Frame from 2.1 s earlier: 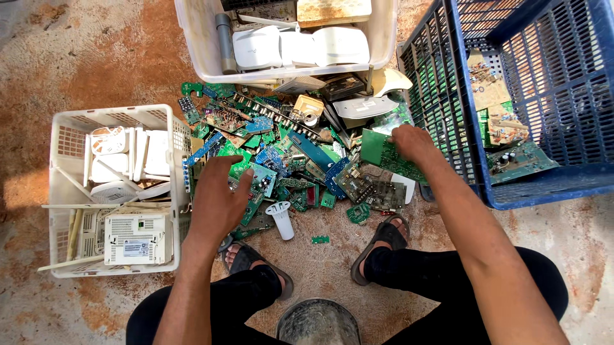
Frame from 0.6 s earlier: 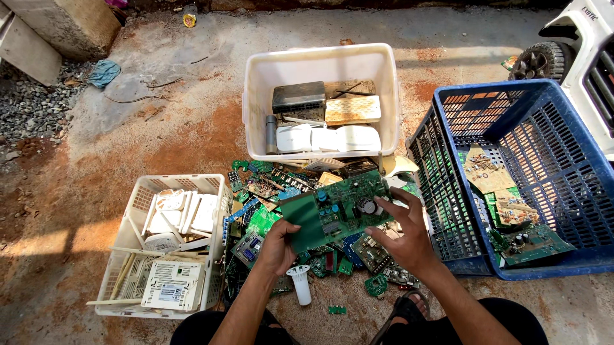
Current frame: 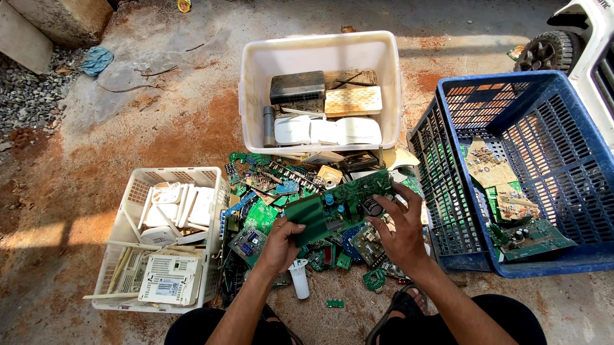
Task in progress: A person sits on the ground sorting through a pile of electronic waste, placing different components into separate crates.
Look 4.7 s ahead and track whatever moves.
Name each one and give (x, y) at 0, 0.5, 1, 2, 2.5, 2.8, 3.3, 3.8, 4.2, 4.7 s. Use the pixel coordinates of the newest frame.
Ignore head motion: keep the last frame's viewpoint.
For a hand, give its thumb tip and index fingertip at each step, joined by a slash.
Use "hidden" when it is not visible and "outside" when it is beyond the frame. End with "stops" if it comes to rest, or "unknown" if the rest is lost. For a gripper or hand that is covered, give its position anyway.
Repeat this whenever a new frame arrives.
large green rectangular circuit board: (339, 207) (345, 212) (343, 209) (341, 210) (334, 208) (336, 210) (339, 185) (336, 178) (329, 193) (338, 187)
left hand: (301, 228)/(308, 211) (312, 230)/(319, 218) (313, 233)/(320, 219) (309, 230)/(320, 219) (298, 225)/(304, 212) (292, 221)/(297, 206) (292, 201)/(289, 183) (283, 191)/(284, 179) (273, 191)/(276, 177) (284, 196)/(283, 184)
right hand: (368, 216)/(374, 197) (340, 238)/(338, 230) (340, 234)/(339, 227) (335, 240)/(338, 223) (364, 222)/(378, 201) (394, 200)/(387, 195) (392, 180)/(383, 185) (382, 186)/(381, 176) (382, 209)/(370, 201) (388, 196)/(389, 178)

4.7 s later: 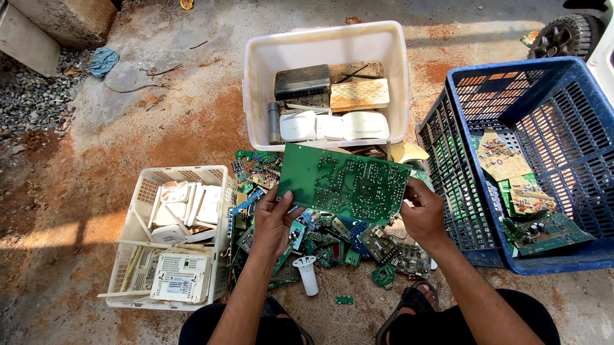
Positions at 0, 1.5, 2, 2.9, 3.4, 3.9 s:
large green rectangular circuit board: (343, 184) (290, 210) (324, 173) (318, 185) (296, 203) (312, 202)
left hand: (289, 195)/(287, 182) (262, 181)/(261, 172) (309, 202)/(300, 177) (327, 203)/(311, 183) (309, 207)/(291, 217) (307, 216)/(297, 207)
right hand: (395, 193)/(396, 174) (339, 242)/(336, 232) (368, 211)/(360, 207) (357, 217)/(355, 207) (330, 247)/(329, 234) (355, 224)/(359, 211)

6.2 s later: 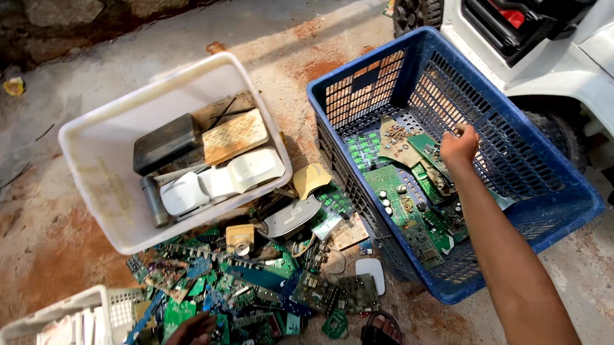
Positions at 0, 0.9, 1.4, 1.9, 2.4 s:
large green rectangular circuit board: (434, 161) (388, 205) stops
left hand: (208, 320)/(215, 298) outside outside outside outside
right hand: (448, 138)/(458, 133) outside outside outside (200, 317)/(207, 299)

